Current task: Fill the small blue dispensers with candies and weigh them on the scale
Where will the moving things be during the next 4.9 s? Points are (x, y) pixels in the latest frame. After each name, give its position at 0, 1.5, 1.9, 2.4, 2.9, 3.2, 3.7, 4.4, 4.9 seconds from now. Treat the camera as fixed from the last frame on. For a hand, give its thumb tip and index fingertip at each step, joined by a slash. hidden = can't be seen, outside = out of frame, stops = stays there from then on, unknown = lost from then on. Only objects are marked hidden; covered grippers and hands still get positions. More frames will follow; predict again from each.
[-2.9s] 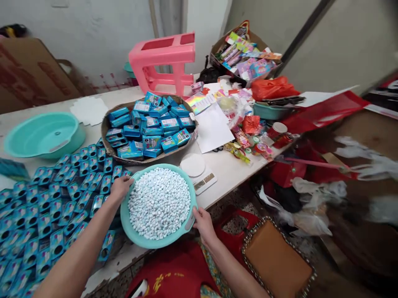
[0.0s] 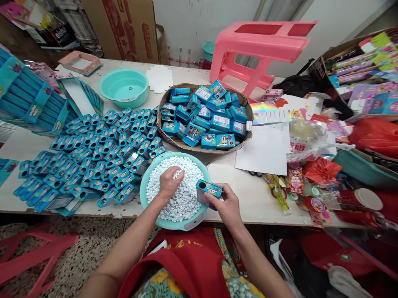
small blue candy dispenser: (209, 192) (194, 189) (194, 188) (214, 195) (211, 193) (200, 191) (196, 195) (193, 185) (194, 184)
left hand: (182, 171)/(181, 172) (184, 163)/(184, 167) (183, 163)/(185, 166) (195, 175)/(193, 168) (189, 175)/(187, 177) (183, 167)/(183, 173) (180, 166)/(182, 176) (179, 157)/(182, 166) (187, 158)/(190, 162)
right hand: (207, 193)/(211, 187) (186, 193)/(192, 184) (187, 192)/(193, 181) (213, 201)/(217, 191) (208, 197)/(212, 188) (197, 197)/(202, 187) (190, 199)/(195, 188) (187, 192)/(193, 182) (187, 191)/(195, 179)

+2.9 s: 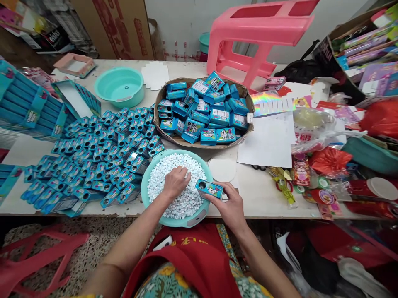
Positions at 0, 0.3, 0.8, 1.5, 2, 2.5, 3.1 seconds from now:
small blue candy dispenser: (210, 190) (198, 189) (194, 193) (190, 183) (190, 182) (246, 204) (276, 204)
left hand: (188, 173)/(186, 175) (179, 165)/(180, 170) (174, 164)/(177, 174) (172, 155)/(176, 164) (180, 155)/(184, 159) (221, 153)/(222, 155) (235, 157)/(217, 152)
right hand: (207, 194)/(211, 185) (195, 195)/(200, 184) (188, 197)/(193, 186) (184, 190)/(189, 179) (184, 189)/(191, 177) (239, 208)/(248, 195) (275, 207)/(278, 204)

